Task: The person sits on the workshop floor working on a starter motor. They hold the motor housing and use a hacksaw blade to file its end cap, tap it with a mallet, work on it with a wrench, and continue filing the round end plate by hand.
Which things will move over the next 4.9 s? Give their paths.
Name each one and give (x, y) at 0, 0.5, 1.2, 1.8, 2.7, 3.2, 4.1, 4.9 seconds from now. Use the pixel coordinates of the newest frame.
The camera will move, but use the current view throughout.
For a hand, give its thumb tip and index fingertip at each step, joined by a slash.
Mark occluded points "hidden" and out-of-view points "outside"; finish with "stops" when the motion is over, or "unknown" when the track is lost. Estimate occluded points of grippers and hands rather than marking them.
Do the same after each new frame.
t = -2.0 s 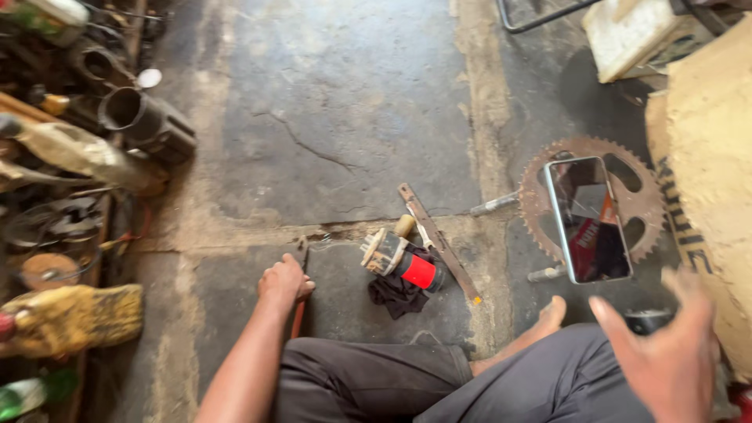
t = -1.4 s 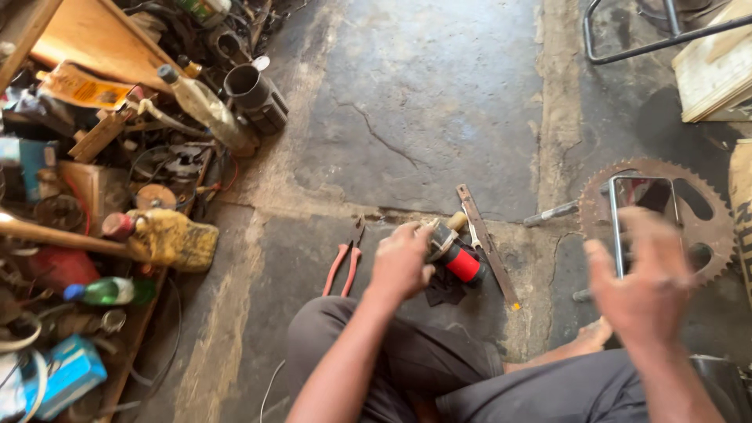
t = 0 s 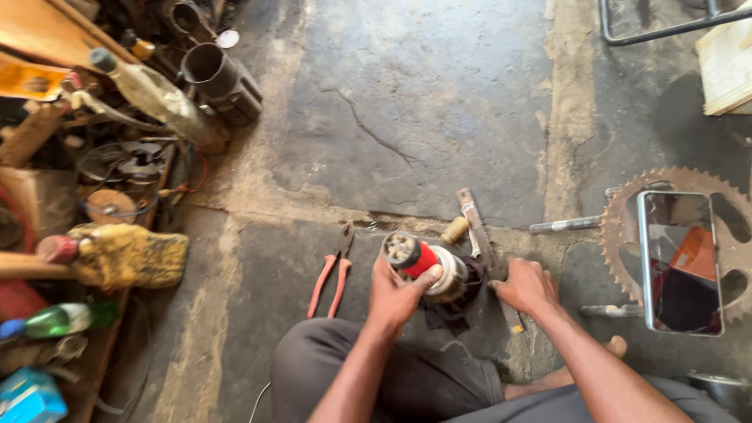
starter motor with red band: (425, 266) (426, 285) (440, 281) (446, 301) (438, 305) (435, 301) (422, 300) (419, 283)
rusty hacksaw blade: (488, 258) (580, 187) (599, 249) (559, 228) (549, 212) (523, 208) (581, 194) (554, 180)
left hand: (441, 270)/(422, 246) (413, 247)/(407, 248) (436, 258)/(424, 252) (461, 289)/(445, 273) (449, 282)/(436, 274) (450, 280)/(436, 273) (417, 271)/(399, 275) (409, 268)/(374, 272)
right hand: (485, 281)/(502, 265) (524, 236)/(526, 247) (513, 258)/(543, 226) (490, 271)/(503, 243) (471, 288)/(480, 284) (467, 292)/(474, 287) (488, 281)/(491, 273) (484, 267)/(484, 255)

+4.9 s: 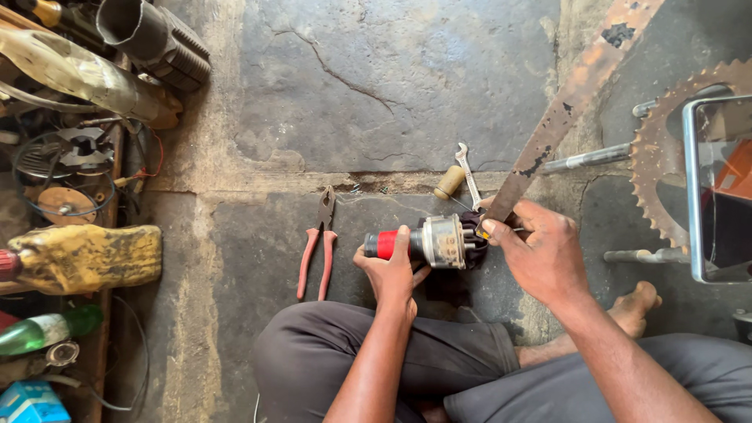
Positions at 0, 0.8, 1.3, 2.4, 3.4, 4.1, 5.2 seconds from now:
starter motor with red band: (423, 243) (427, 224) (456, 263) (478, 275) (485, 286) (486, 294) (483, 275)
rusty hacksaw blade: (569, 108) (553, 93) (631, 118) (625, 200) (634, 214) (637, 206) (648, 198)
left hand: (406, 232)/(370, 240) (437, 249)/(429, 181) (483, 280)/(440, 220) (505, 290)/(474, 227) (503, 291)/(483, 229) (490, 294)/(491, 239) (515, 296)/(465, 232)
right hand: (490, 225)/(489, 210) (497, 209)/(493, 186) (515, 207)/(520, 179) (520, 230)/(539, 220) (531, 228)/(555, 216) (533, 235)/(557, 219) (550, 223)/(554, 218)

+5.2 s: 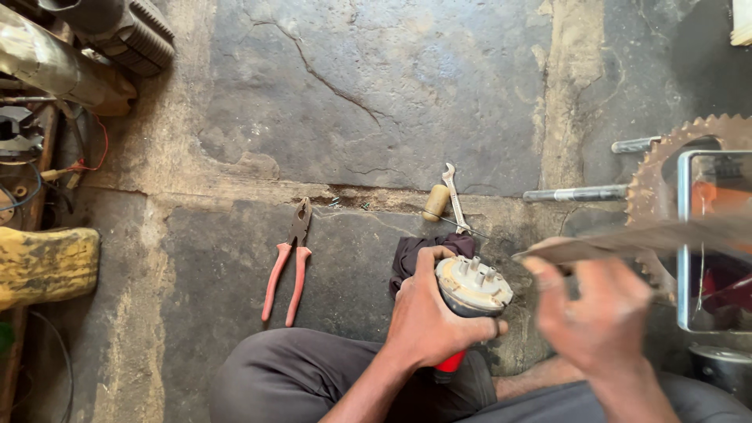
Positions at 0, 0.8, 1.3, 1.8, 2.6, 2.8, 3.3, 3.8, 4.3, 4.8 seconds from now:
starter motor with red band: (468, 303) (452, 271) (414, 271) (414, 273) (419, 273) (418, 273) (405, 258) stops
rusty hacksaw blade: (640, 239) (615, 185) (572, 145) (557, 169) (595, 177) (571, 154) (559, 163) (523, 145) (524, 153) (518, 160)
left hand: (502, 329)/(450, 256) (466, 305)/(438, 231) (438, 287)/(445, 231) (441, 285)/(450, 234) (455, 297)/(447, 228) (442, 290)/(447, 231) (421, 270)/(437, 225) (429, 268)/(442, 226) (426, 273)/(441, 231) (426, 275)/(440, 231)
right hand: (541, 255)/(545, 250) (521, 252)/(521, 247) (474, 236)/(481, 240) (472, 248)/(489, 255) (484, 239)/(487, 235) (475, 234)/(484, 230) (472, 234)/(471, 221) (466, 221)/(479, 221) (459, 236)/(474, 228) (457, 236)/(471, 228)

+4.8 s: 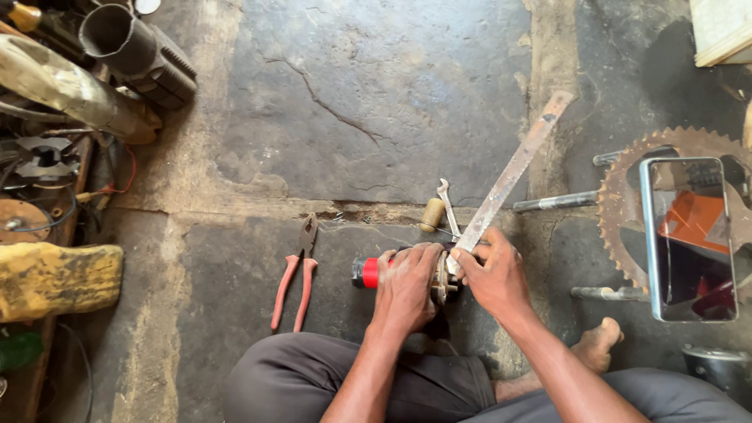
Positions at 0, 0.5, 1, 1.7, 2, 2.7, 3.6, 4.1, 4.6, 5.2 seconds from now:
rusty hacksaw blade: (509, 180) (526, 186) (532, 185) (518, 180) (537, 176) (550, 182) (540, 178) (545, 186) (558, 197) (560, 183)
right hand: (456, 252)/(469, 244) (459, 255)/(471, 249) (462, 256)/(474, 251) (460, 254)/(474, 254) (462, 249)/(478, 248) (463, 252)/(477, 250) (462, 247)/(477, 246) (463, 254)/(479, 255) (466, 254)/(480, 249) (465, 245)/(481, 244)

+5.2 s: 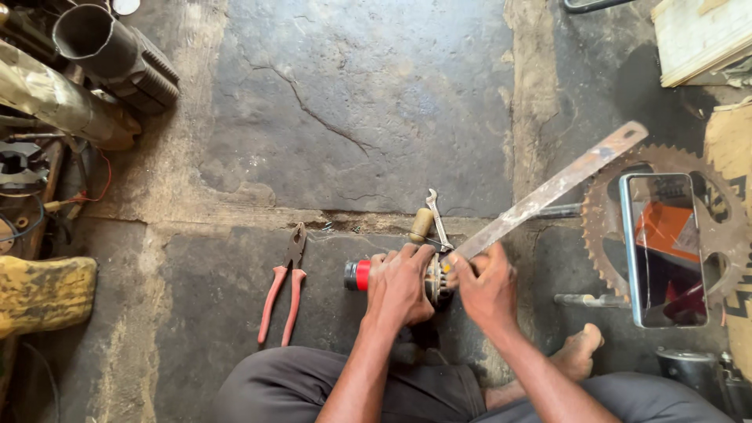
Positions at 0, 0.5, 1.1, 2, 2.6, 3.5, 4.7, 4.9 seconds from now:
starter motor with red band: (398, 277) (396, 289) (390, 285) (363, 284) (367, 284) stops
rusty hacksaw blade: (544, 195) (547, 205) (504, 152) (473, 195) (494, 194) (477, 184) (484, 191) (497, 201)
left hand: (419, 293)/(431, 252) (410, 313)/(422, 259) (411, 288)/(424, 253) (391, 314)/(397, 255) (397, 313)/(400, 252) stops
right hand: (453, 256)/(469, 255) (479, 254)/(488, 245) (452, 250)/(464, 246) (412, 266)/(427, 258) (416, 262)/(433, 259) (415, 253)/(435, 246) (419, 262)/(437, 261) (419, 263)/(436, 261)

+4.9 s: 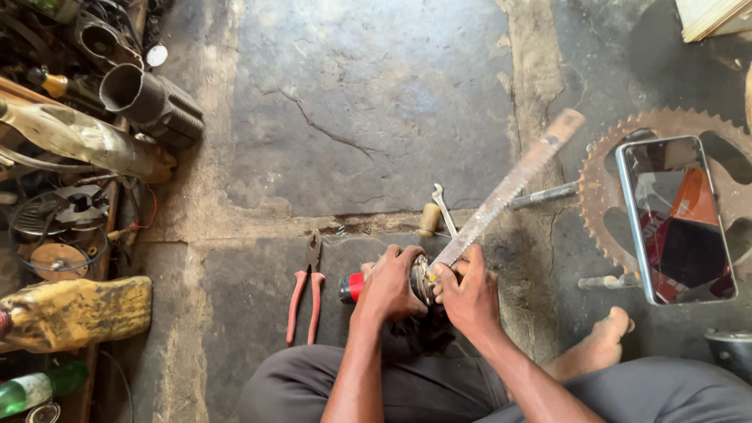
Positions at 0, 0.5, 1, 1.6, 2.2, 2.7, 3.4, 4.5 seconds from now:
starter motor with red band: (390, 283) (394, 290) (392, 283) (392, 278) (391, 279) (392, 277) (396, 270) (398, 269)
rusty hacksaw blade: (508, 190) (536, 173) (519, 176) (526, 177) (529, 187) (530, 189) (537, 251) (536, 177)
left hand: (423, 309)/(421, 251) (423, 316)/(419, 253) (425, 309)/(415, 253) (427, 302)/(422, 245) (427, 305)/(423, 245) (427, 300)/(423, 245) (433, 295)/(429, 242) (436, 295)/(432, 231)
right hand: (435, 260)/(451, 256) (462, 266)/(471, 256) (452, 266)/(466, 267) (442, 254)/(460, 248) (444, 256)/(458, 252) (445, 257)/(454, 253) (465, 255)/(450, 251) (455, 254)/(460, 255)

